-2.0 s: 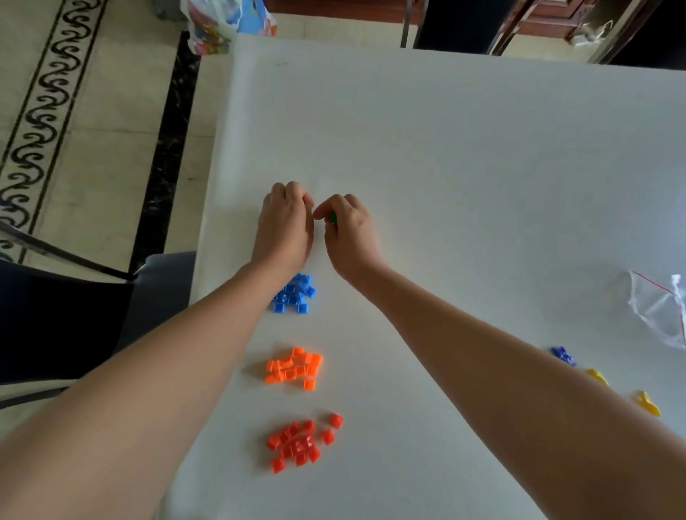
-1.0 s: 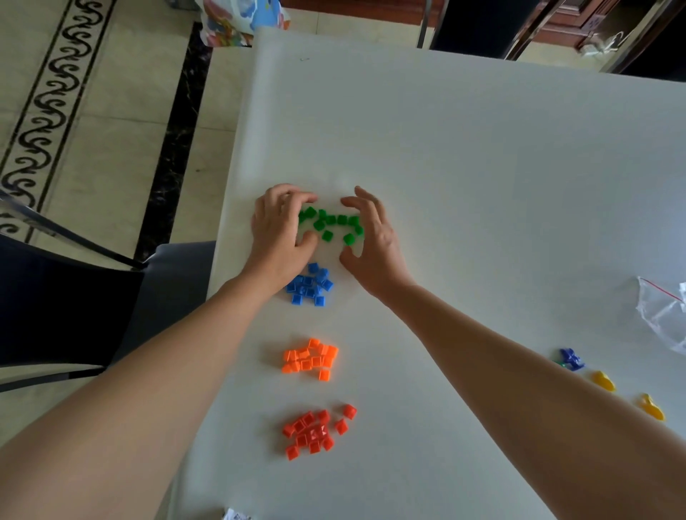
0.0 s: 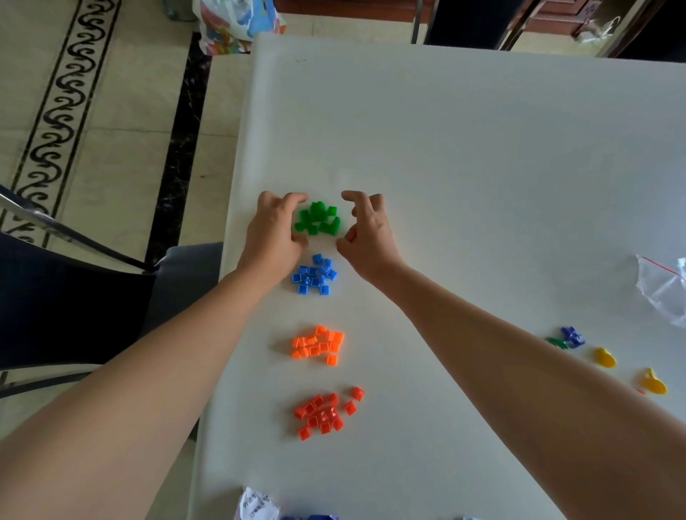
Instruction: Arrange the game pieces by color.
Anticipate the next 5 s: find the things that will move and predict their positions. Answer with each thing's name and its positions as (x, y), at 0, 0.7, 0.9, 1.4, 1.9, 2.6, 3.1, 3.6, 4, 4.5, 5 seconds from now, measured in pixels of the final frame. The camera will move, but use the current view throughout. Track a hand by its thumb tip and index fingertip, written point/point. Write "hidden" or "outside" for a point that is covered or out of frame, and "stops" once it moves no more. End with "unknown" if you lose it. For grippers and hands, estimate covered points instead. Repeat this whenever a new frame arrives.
bunch of multicolored plastic tokens: (592, 352) (592, 352) (592, 370) (599, 372) (582, 361) (550, 358) (467, 429) (412, 508) (420, 517) (427, 518) outside
left hand: (297, 233)/(303, 195) (528, 394)/(529, 337) (544, 383)/(543, 326) (558, 383)/(559, 321) (558, 371)/(563, 322) (541, 374)/(533, 319) (448, 430)/(440, 383) (403, 499)/(380, 450) (398, 511)/(381, 450) (407, 503)/(396, 442) (433, 484)/(439, 432)
right hand: (351, 239)/(344, 199) (633, 395)/(653, 352) (609, 408)/(648, 357) (582, 405)/(633, 331) (563, 371)/(571, 326) (516, 376)/(525, 317) (450, 432)/(442, 378) (402, 497)/(388, 439) (415, 502)/(394, 432) (436, 460)/(416, 433) (469, 462)/(449, 428)

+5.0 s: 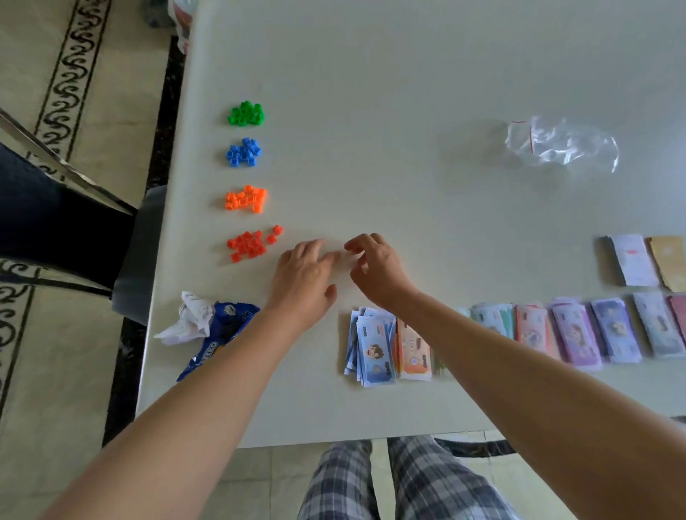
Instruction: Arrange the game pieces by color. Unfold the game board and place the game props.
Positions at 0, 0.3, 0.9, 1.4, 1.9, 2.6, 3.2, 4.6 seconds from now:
left hand: (332, 282)/(338, 247) (355, 268)/(353, 243) (526, 256)/(513, 245) outside outside outside outside outside
right hand: (362, 267)/(349, 248) (408, 261)/(399, 242) (570, 259)/(562, 234) outside outside outside outside outside

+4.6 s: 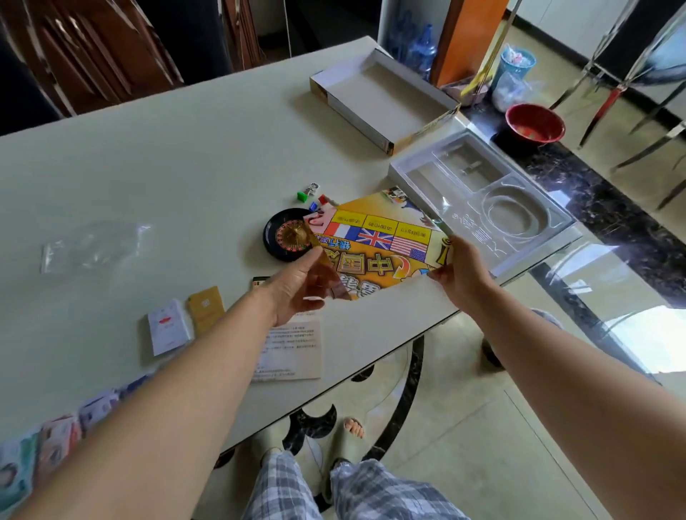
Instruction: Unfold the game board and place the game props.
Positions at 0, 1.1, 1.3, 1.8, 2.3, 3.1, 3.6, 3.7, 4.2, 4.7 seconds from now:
folding paper game board: (377, 241) outside (14, 254) (109, 213) (133, 245) outside outside outside outside outside
empty clear zip bag: (94, 247) (94, 247) (117, 236) (175, 180) (30, 259) outside outside outside outside outside
left hand: (328, 244)/(334, 276) outside (9, 293)/(6, 284) (96, 254)/(92, 244) (118, 288)/(128, 276) outside outside outside outside outside
right hand: (443, 243)/(429, 240) (111, 271)/(101, 271) (113, 280)/(120, 264) (192, 228)/(196, 212) (195, 302)/(187, 297) outside outside outside outside outside

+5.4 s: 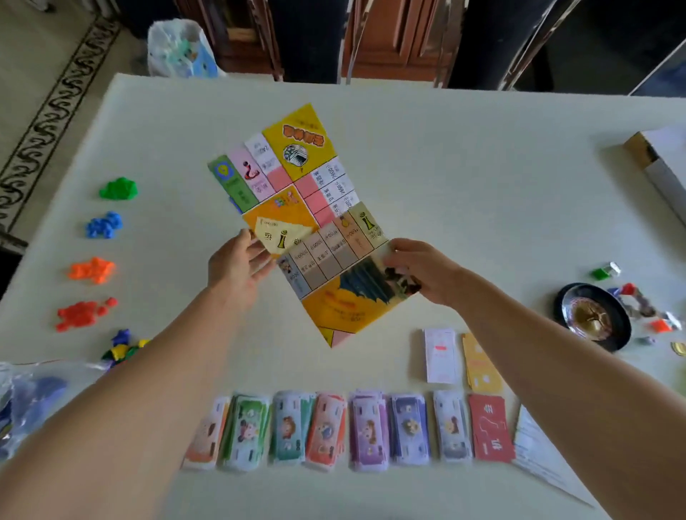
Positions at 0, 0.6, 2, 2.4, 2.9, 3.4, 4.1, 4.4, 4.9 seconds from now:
folding paper game board: (316, 227) (328, 241) (334, 216) (341, 207) (338, 209) (336, 201) (335, 199) (336, 201) (345, 195)
left hand: (249, 231)/(262, 238) (297, 238)/(315, 244) (322, 259)/(306, 244) (320, 231)/(316, 220) (320, 256)/(324, 244) (363, 269)/(341, 234) (367, 283)/(359, 249) (361, 283)/(349, 241) (320, 250)/(306, 280)
right hand: (381, 263)/(374, 259) (397, 239)/(389, 232) (384, 263)/(388, 250) (386, 260)/(384, 257) (385, 258)/(389, 246) (382, 254)/(389, 245) (373, 242)/(378, 252) (365, 247)/(376, 253) (376, 221)/(367, 219)

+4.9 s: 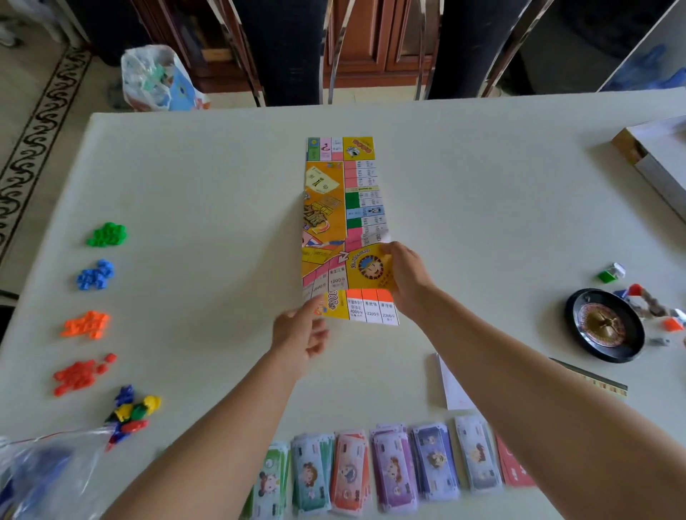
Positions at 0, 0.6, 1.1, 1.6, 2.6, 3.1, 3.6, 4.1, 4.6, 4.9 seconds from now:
folding paper game board: (345, 225) (363, 195) (367, 220) (372, 236) (369, 206) (373, 207) (395, 193) (374, 223) stops
left hand: (325, 286)/(312, 314) (310, 245)/(308, 217) (289, 283)/(288, 266) (337, 312)/(338, 310) (340, 247)/(372, 263) (350, 233)/(378, 238) (331, 218)/(338, 224) (299, 279)/(285, 249) (348, 304)/(335, 262) (341, 318)/(331, 263)
right hand: (379, 250)/(370, 247) (396, 203)/(406, 203) (429, 272)/(448, 257) (366, 264)/(373, 236) (392, 271)/(375, 241) (414, 281)/(384, 249) (469, 250)/(442, 217) (415, 288)/(408, 247) (388, 305)/(411, 250) (384, 309)/(414, 258)

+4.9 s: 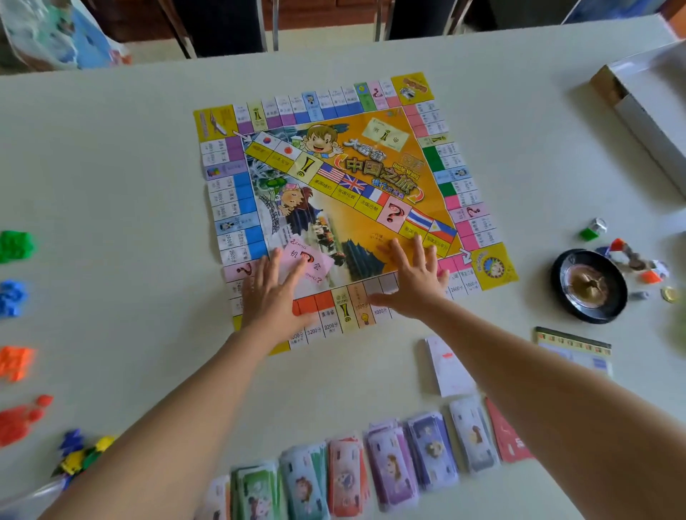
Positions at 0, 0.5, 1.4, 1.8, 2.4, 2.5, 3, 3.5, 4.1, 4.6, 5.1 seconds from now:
black roulette wheel: (588, 285) (588, 285) (584, 284) (585, 274) (429, 208) (402, 199) (355, 193) stops
small white die: (643, 295) (643, 295) (643, 295) (643, 295) (643, 295) (643, 295) (643, 295) (643, 295) (631, 293) (631, 272) hidden
left hand: (318, 313)/(299, 251) (314, 305)/(297, 262) (486, 297)/(467, 281) (483, 296)/(471, 284) (359, 268)/(350, 260) (349, 267)/(341, 262) (343, 259)/(326, 255) (473, 276)/(465, 266) (496, 285)/(486, 273) (492, 280)/(495, 278) (493, 276)/(492, 276)
right hand: (365, 297)/(392, 236) (368, 289)/(390, 242) (604, 311)/(616, 318) (607, 299)/(599, 299) (454, 225)/(450, 229) (426, 215)/(425, 220) (376, 205)/(387, 201) (514, 257)/(510, 251) (636, 295)/(635, 299) (618, 275)/(644, 279) (600, 250)/(598, 260)

